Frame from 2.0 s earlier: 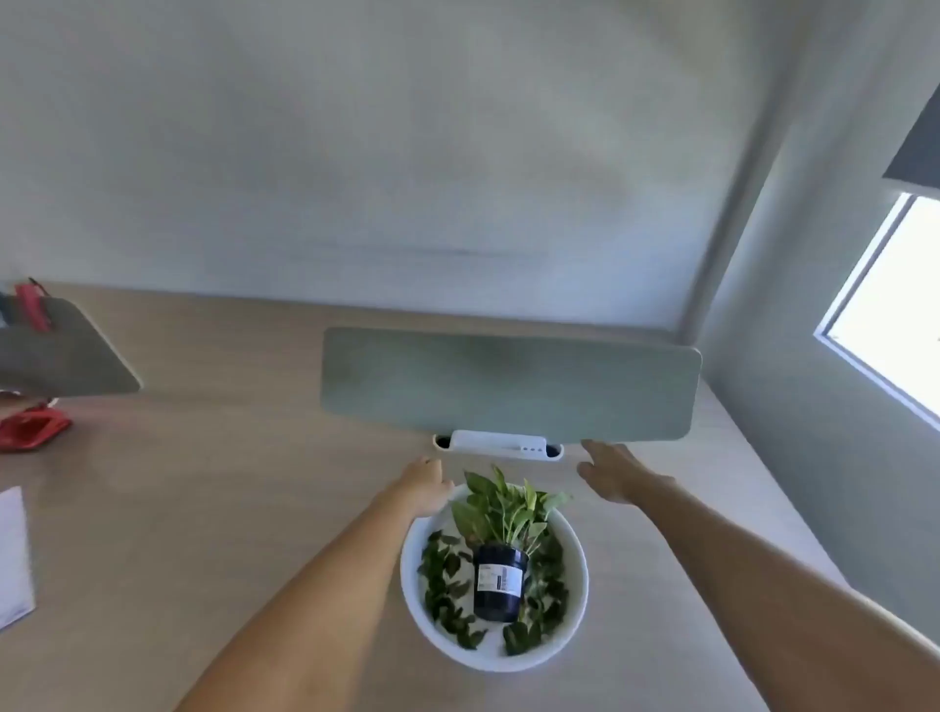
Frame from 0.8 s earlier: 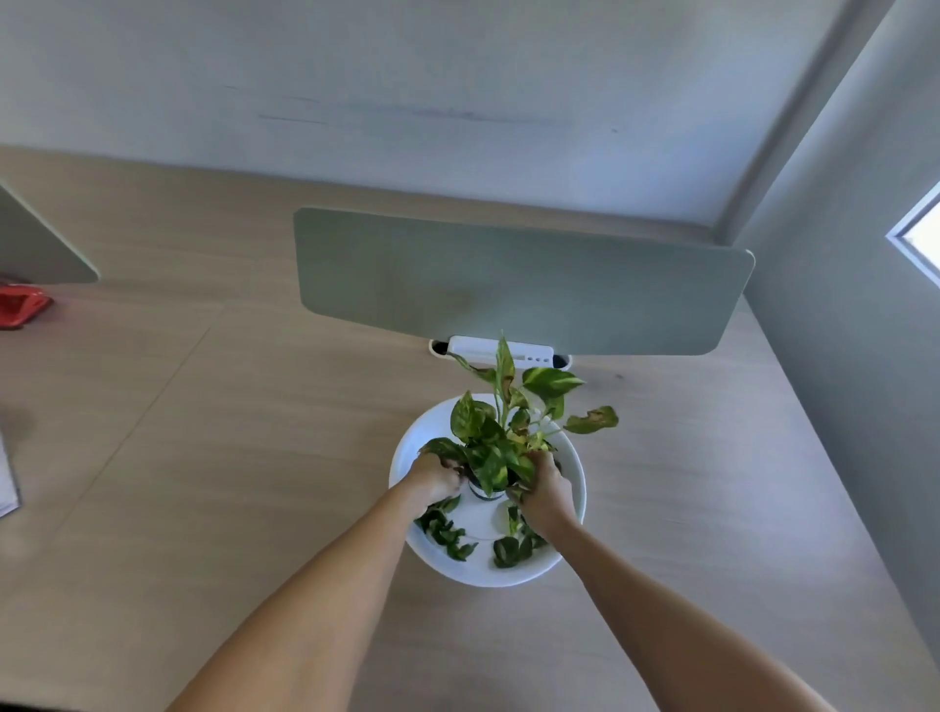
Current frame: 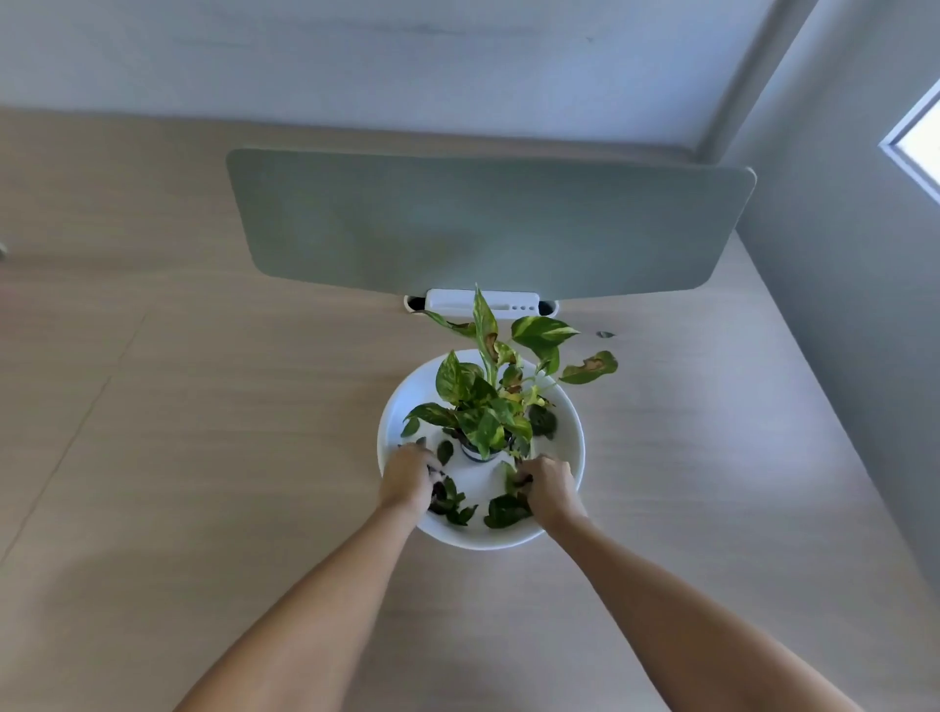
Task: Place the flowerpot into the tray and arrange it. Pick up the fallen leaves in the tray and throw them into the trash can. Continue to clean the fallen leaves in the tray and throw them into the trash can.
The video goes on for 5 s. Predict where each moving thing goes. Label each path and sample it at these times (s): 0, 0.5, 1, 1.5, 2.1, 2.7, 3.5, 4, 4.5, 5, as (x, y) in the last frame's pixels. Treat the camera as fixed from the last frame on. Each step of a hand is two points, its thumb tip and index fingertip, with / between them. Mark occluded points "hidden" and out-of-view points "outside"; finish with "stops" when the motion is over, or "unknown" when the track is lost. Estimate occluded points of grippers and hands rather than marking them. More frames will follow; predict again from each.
bunch of loose green leaves: (436, 477) (510, 532) outside outside hidden hidden hidden hidden hidden hidden
bunch of loose green leaves: (519, 480) (598, 493) outside outside hidden hidden hidden hidden hidden hidden
bunch of loose green leaves: (452, 508) (452, 508) (452, 508) (452, 508) (452, 508) (452, 508) (451, 502) (474, 468) (742, 626) outside
bunch of loose green leaves: hidden hidden (519, 497) (519, 497) (519, 497) (519, 497) (496, 500) (539, 477) (806, 676) outside
left hand: (429, 473)/(444, 475) (509, 482)/(510, 477) outside outside outside (528, 567)/(537, 573) (446, 492)/(457, 470) (480, 484)/(472, 472) (749, 635)/(750, 621) outside
right hand: (534, 484)/(519, 482) (585, 479)/(589, 474) outside outside outside (679, 540)/(679, 524) (494, 513)/(498, 488) (532, 481)/(541, 477) (808, 668)/(821, 674) outside

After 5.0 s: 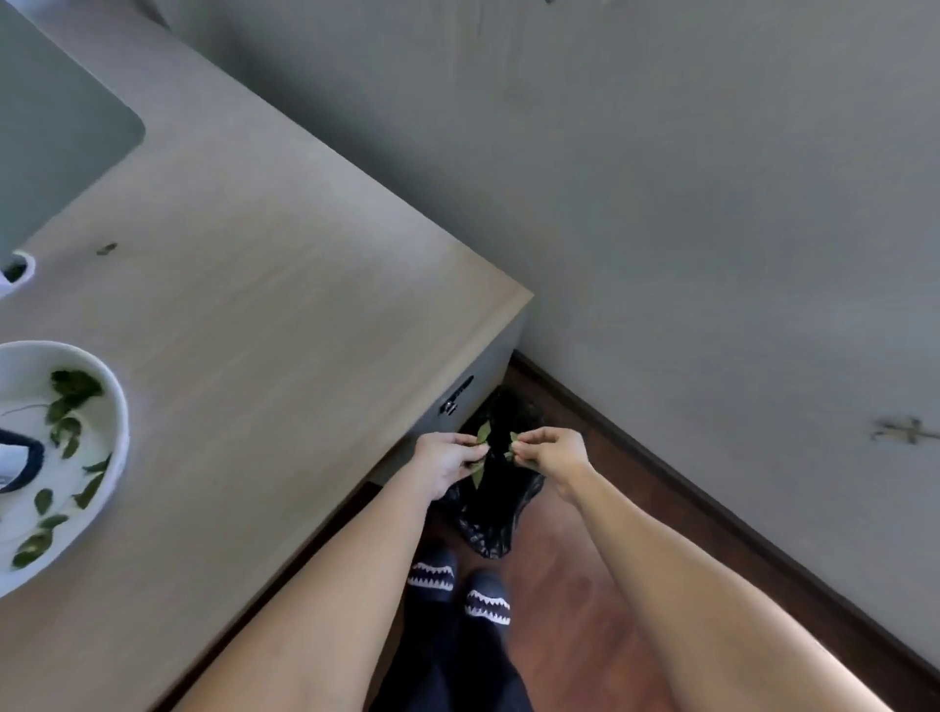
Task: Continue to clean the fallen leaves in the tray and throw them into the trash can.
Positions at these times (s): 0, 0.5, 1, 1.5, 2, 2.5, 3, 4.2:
bunch of loose green leaves: outside outside outside outside outside outside (35, 540) (477, 427)
bunch of loose green leaves: (70, 393) (70, 393) (70, 393) (70, 393) (75, 402) (84, 441) (106, 478) (508, 400)
left hand: (487, 458)/(483, 448) (465, 460)/(469, 443) (414, 389)/(412, 381) (12, 505)/(16, 517) outside (29, 529)/outside (13, 558)/(20, 554) (477, 432)/(472, 421)
right hand: (515, 450)/(519, 445) (515, 456)/(512, 439) (482, 360)/(481, 348) (155, 379)/(148, 372) (45, 410)/(47, 405) (58, 478)/(92, 466) (98, 468)/(103, 477) (508, 408)/(519, 403)

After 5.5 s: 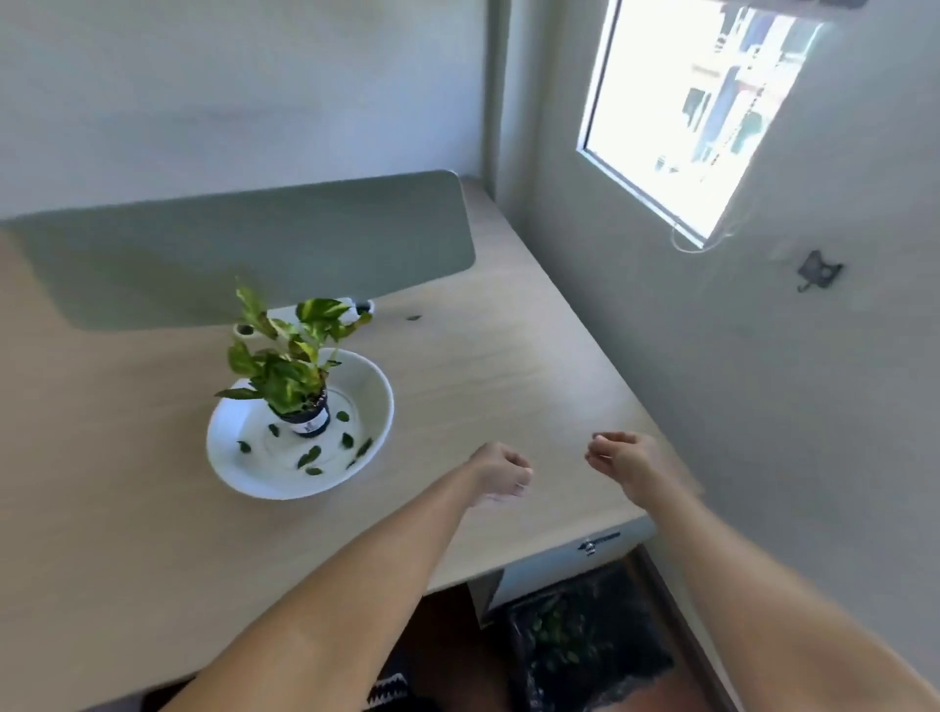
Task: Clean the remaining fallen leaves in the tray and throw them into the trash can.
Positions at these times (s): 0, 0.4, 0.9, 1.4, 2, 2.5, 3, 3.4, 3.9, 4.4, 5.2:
bunch of loose green leaves: (254, 442) (254, 442) (254, 442) (271, 432) (276, 468) (286, 480) (270, 461) (256, 446) (440, 497) (594, 618) hidden
bunch of loose green leaves: (351, 443) (351, 443) (347, 436) (351, 453) (319, 477) (326, 461) (333, 445) (339, 431) (521, 501) (630, 638) hidden
left hand: (532, 481)/(532, 477) (299, 466)/(292, 464) (324, 441)/(301, 446) (257, 449)/(264, 448) (274, 460)/(265, 469) (280, 473)/(278, 451) (241, 462)/(248, 463) (260, 444)/(261, 439) (444, 496)/(443, 486) (599, 622)/(601, 615) (580, 546)/(581, 539)
right hand: (595, 446)/(592, 442) (405, 406)/(399, 401) (340, 446)/(348, 407) (363, 431)/(357, 442) (305, 462)/(336, 451) (306, 477)/(341, 450) (336, 451)/(333, 454) (347, 441)/(349, 430) (523, 510)/(530, 504) (636, 640)/(641, 637) (649, 564)/(643, 558)

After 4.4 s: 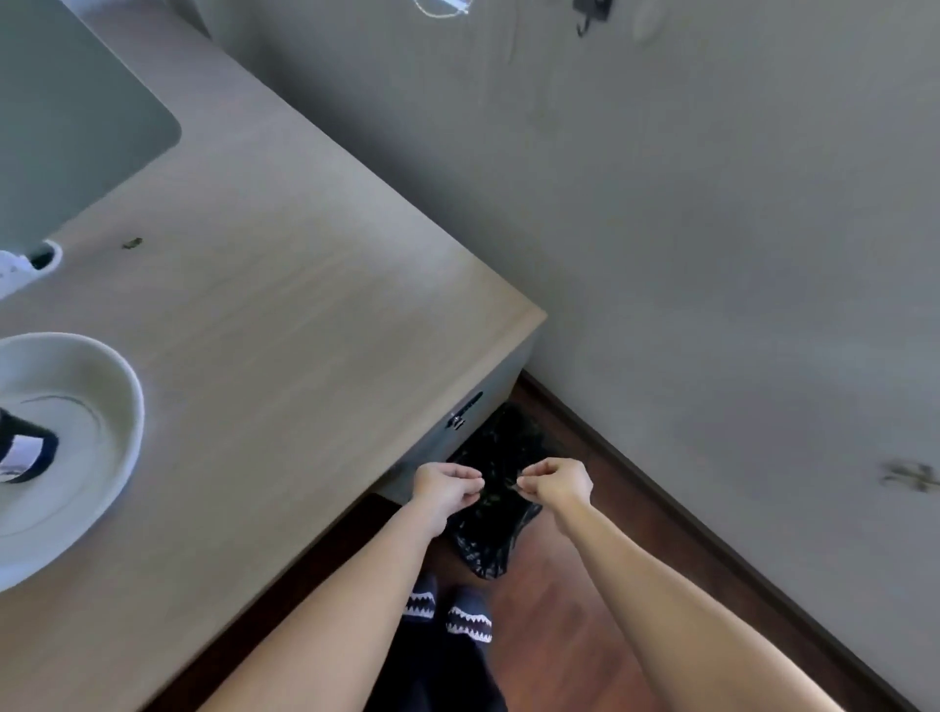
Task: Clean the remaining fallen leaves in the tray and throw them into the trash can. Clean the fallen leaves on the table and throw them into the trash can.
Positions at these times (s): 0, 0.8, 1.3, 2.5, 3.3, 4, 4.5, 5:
left hand: (483, 489)/(483, 482) (432, 436)/(434, 427) (103, 507)/(92, 472) (83, 497)/(101, 459) (92, 500)/(103, 468) (374, 442)/(366, 407) (393, 440)/(380, 406) (325, 446)/(298, 408)
right hand: (521, 485)/(525, 480) (510, 415)/(503, 413) (318, 378)/(312, 374) (171, 266)/(134, 251) (273, 313)/(259, 320) (502, 459)/(506, 459) (525, 489)/(520, 485) (479, 390)/(470, 392)

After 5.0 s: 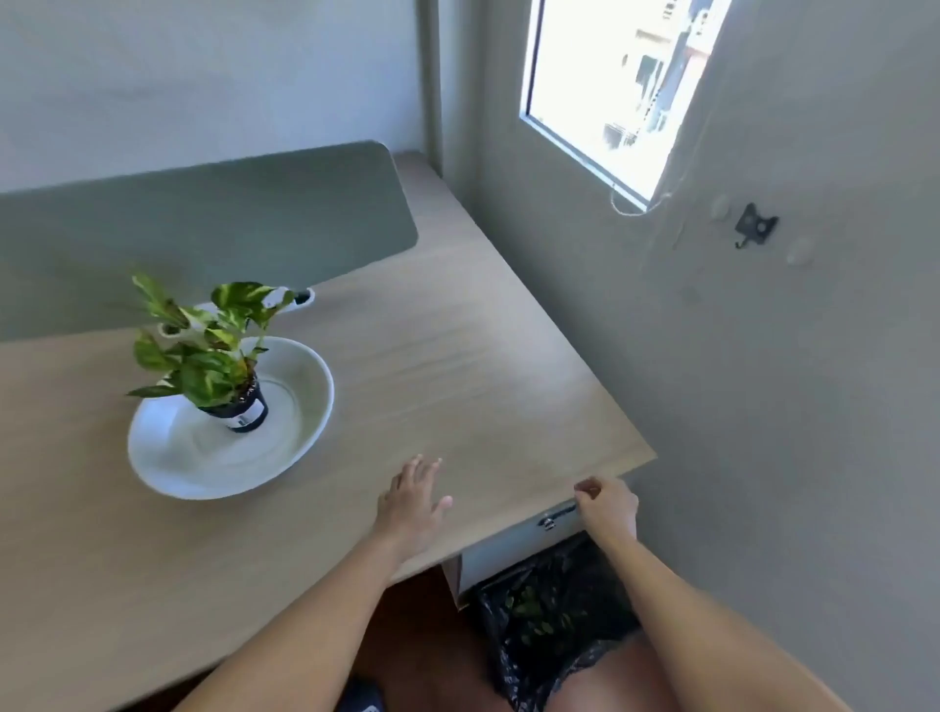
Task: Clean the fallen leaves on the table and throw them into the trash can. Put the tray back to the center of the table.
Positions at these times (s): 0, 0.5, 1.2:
left hand: (447, 494)/(435, 457) (203, 488)/(177, 495) (175, 425)/(184, 424)
right hand: (581, 498)/(572, 496) (350, 444)/(340, 453) (284, 408)/(279, 404)

